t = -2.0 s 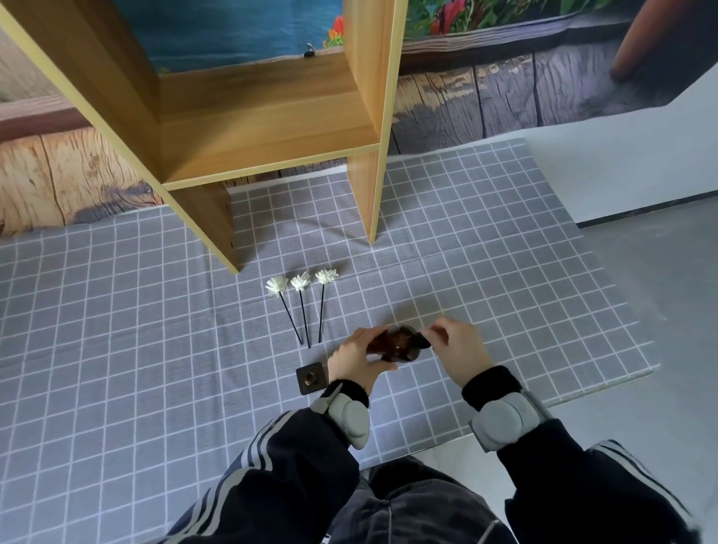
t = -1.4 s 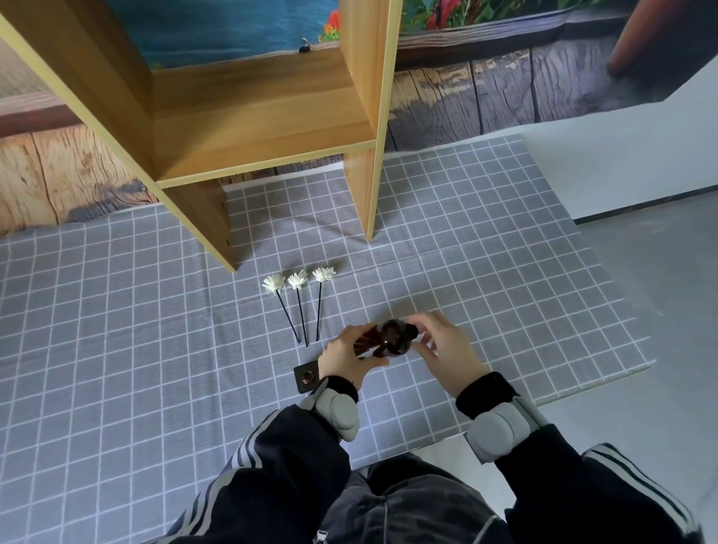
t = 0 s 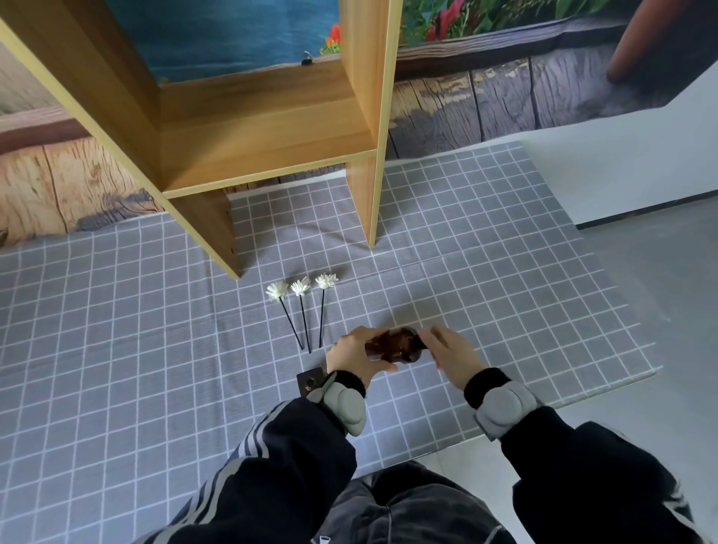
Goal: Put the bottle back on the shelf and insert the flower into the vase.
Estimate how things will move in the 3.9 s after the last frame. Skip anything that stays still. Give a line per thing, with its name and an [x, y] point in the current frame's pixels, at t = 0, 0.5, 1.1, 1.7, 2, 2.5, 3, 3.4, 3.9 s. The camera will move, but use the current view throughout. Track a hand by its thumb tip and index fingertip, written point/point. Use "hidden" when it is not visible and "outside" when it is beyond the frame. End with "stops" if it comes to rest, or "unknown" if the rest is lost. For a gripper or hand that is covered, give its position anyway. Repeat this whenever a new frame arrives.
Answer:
brown glass bottle: [396, 345] [360, 284] [304, 121] [316, 104] [322, 97] stops
small black vase cap: hidden [340, 386] [340, 386] [340, 386] [340, 386] [338, 389] [322, 364] [295, 384] [295, 387]
left hand: [398, 364]/[386, 329] [361, 307]/[350, 272] [299, 128]/[284, 101] [305, 111]/[291, 82] [251, 162]/[255, 144] [279, 391]/[290, 377] [286, 423]/[302, 393] [289, 437]/[298, 392] [288, 440]/[299, 389]
right hand: [422, 330]/[430, 350] [399, 265]/[382, 271] [330, 103]/[315, 77] [329, 108]/[325, 68] [340, 210]/[326, 204] [344, 396]/[347, 385] [333, 363]/[328, 360] [312, 389]/[307, 370] [316, 390]/[303, 375]

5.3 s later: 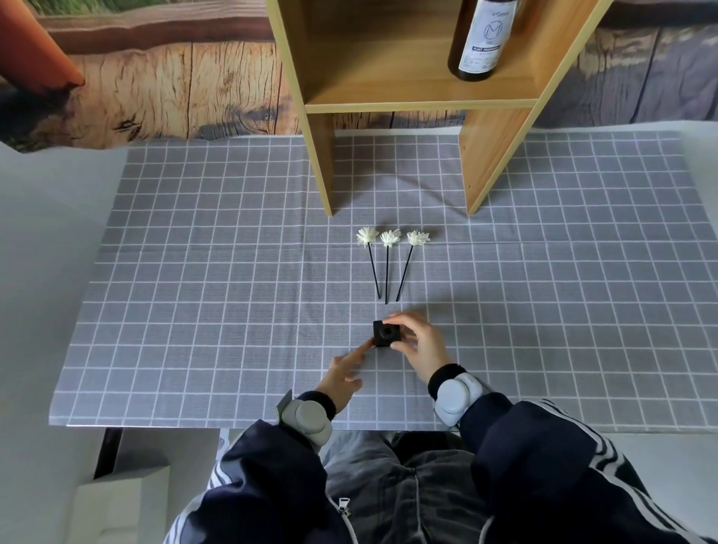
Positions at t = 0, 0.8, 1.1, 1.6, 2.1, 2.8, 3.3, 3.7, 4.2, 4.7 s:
white flower on black stem: [417, 239] [417, 239] [417, 239] [417, 239] [417, 239] [417, 239] [417, 239] [417, 240] [409, 249] [419, 296]
right hand: [393, 345]/[385, 324] [389, 347]/[385, 322] [390, 347]/[387, 325] [391, 346]/[390, 326] [391, 346]/[389, 323] [391, 347]/[390, 328] [406, 312]/[402, 307] [405, 270]/[413, 279] [397, 295]/[402, 293] [397, 327]/[399, 321]

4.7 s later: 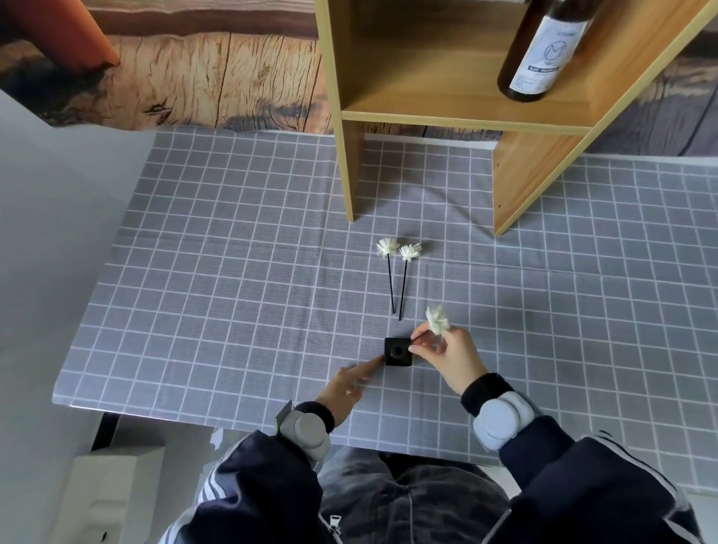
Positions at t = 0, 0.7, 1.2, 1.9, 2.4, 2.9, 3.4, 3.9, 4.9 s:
white flower on black stem: [438, 321] [409, 328] stops
white flower on black stem: [409, 252] [409, 253] [437, 262] [398, 337] [384, 325] stops
white flower on black stem: [387, 247] [387, 247] [387, 247] [387, 247] [387, 247] [376, 257] [432, 279] [432, 345] [390, 362]
left hand: [349, 388]/[384, 355] [348, 388]/[380, 353] [358, 384]/[379, 356] [352, 387]/[370, 353] [345, 393]/[377, 356] [343, 392]/[374, 353] [343, 391]/[375, 354] [347, 394]/[369, 359] [337, 403]/[363, 371]
right hand: [410, 348]/[413, 342] [399, 292]/[416, 302] [428, 318]/[430, 316] [406, 357]/[408, 354] [410, 305]/[406, 308] [399, 300]/[401, 301] [414, 339]/[419, 333] [404, 357]/[409, 351] [393, 363]/[392, 348]

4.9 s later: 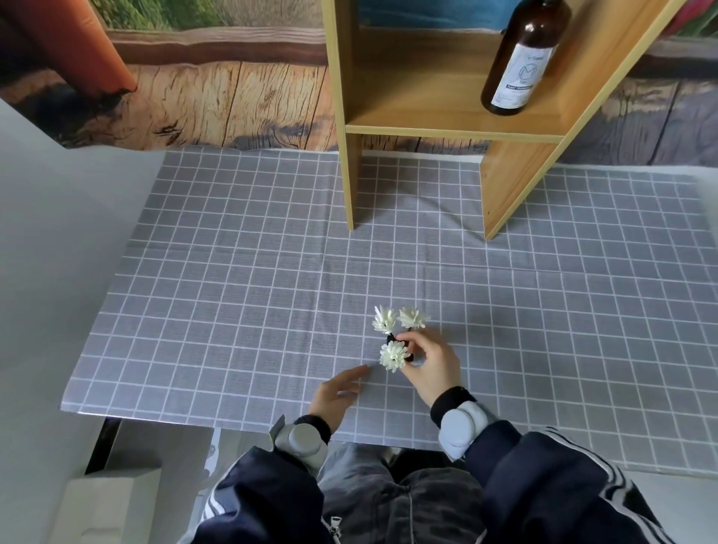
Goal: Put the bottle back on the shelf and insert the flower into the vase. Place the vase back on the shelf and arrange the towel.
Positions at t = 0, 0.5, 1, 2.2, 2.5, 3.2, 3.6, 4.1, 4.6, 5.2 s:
black square vase: [398, 344] [398, 344] [396, 349] [416, 211] [427, 96] [416, 90] stops
small black vase cap: hidden hidden hidden hidden [433, 71] [417, 71] [426, 63] stops
white flower on black stem: [412, 319] [412, 319] [418, 323] [450, 134] outside outside outside stops
white flower on black stem: [384, 320] [384, 320] [383, 332] [396, 140] outside outside outside stops
white flower on black stem: [394, 354] [408, 355] [412, 356] [428, 178] [453, 32] [432, 22] outside stops
pink towel: hidden hidden hidden hidden outside outside outside outside outside [492, 335]
left hand: [343, 400]/[367, 368] [344, 401]/[367, 370] [347, 400]/[367, 370] [374, 235]/[400, 200] [395, 139]/[407, 86] [395, 137]/[396, 80] outside outside outside [465, 354]/[449, 351]
right hand: [396, 357]/[395, 343] [406, 355]/[403, 351] [407, 356]/[410, 360] [420, 222]/[431, 186] [430, 112]/[444, 71] [418, 98]/[438, 68] outside outside outside [486, 383]/[483, 369]

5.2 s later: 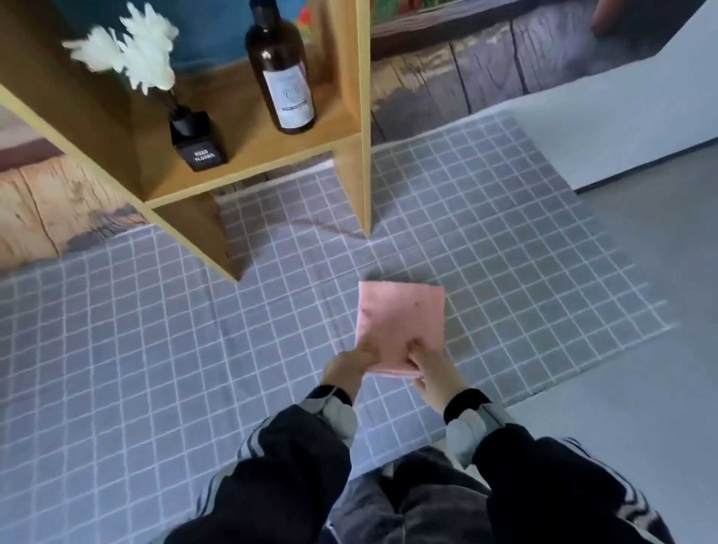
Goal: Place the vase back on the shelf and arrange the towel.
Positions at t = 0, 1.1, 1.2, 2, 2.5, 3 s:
pink towel: [401, 325] [375, 349] [399, 339] [290, 169] hidden outside
left hand: [382, 356]/[372, 357] [347, 409]/[370, 392] [367, 391]/[388, 377] [202, 110]/[204, 127] unknown
right hand: [414, 371]/[409, 358] [420, 399]/[404, 382] [434, 395]/[422, 374] [341, 94]/[350, 109] unknown

